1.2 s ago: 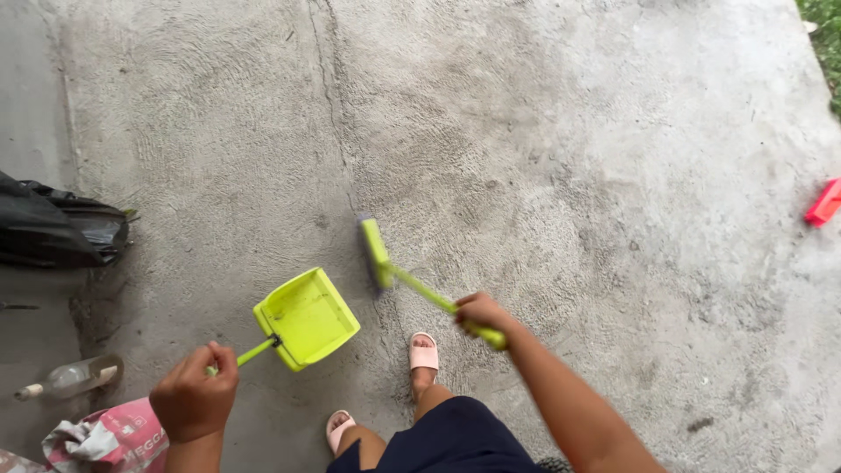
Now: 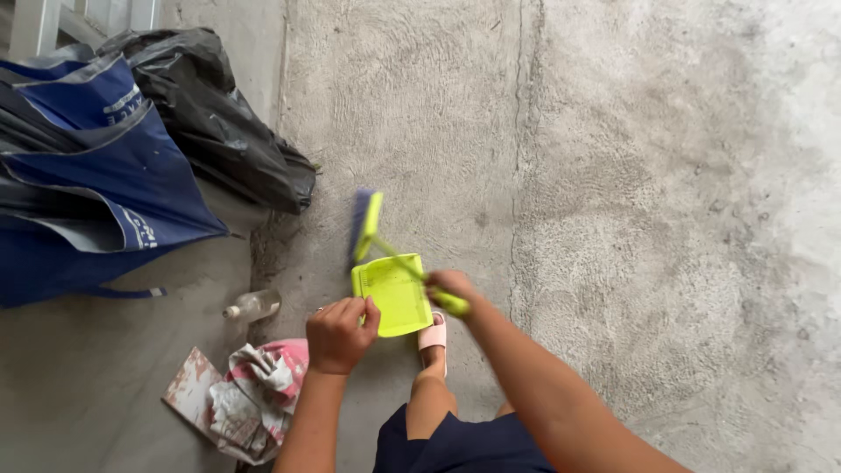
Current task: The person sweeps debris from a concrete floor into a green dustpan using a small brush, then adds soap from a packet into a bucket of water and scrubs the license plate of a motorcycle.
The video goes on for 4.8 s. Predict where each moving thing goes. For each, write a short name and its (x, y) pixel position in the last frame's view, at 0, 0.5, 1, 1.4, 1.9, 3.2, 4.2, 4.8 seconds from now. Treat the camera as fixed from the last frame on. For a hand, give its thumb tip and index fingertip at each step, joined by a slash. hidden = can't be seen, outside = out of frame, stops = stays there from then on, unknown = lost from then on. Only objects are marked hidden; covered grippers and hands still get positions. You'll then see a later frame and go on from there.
lime green long-handled dustpan: (392, 296) (453, 247) (614, 219) (741, 204) (822, 172) outside outside outside
lime green brush with purple bristles: (385, 247) (584, 202) (662, 216) (763, 217) (824, 235) outside outside (778, 446)
left hand: (370, 301)/(362, 317) (431, 263)/(445, 242) (565, 190)/(585, 164) (683, 166)/(682, 148) (823, 110)/(806, 103) outside outside outside
right hand: (431, 277)/(426, 280) (587, 268)/(585, 261) (675, 276)/(668, 272) (760, 287)/(756, 275) (783, 285)/(777, 279) (786, 244)/(782, 246) (831, 315)/(831, 320) (754, 413)/(756, 415)

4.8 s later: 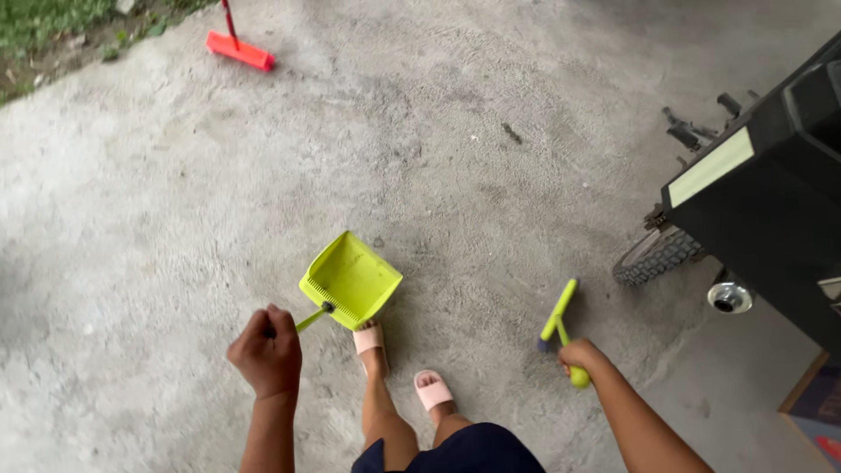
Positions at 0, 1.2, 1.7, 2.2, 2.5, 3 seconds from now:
lime green long-handled dustpan: (350, 280) (315, 170) (288, 115) (266, 53) (235, 43) (182, 35)
lime green brush with purple bristles: (561, 327) (498, 197) (317, 114) (492, 66) (344, 84) (275, 52)
left hand: (270, 307)/(274, 332) (242, 179)/(250, 200) (238, 126)/(249, 149) (213, 67)/(221, 87) (177, 65)/(191, 82) (135, 67)/(155, 81)
right hand: (550, 357)/(555, 362) (488, 223)/(491, 225) (383, 140)/(385, 141) (492, 94)/(496, 96) (370, 106)/(373, 107) (324, 67)/(329, 69)

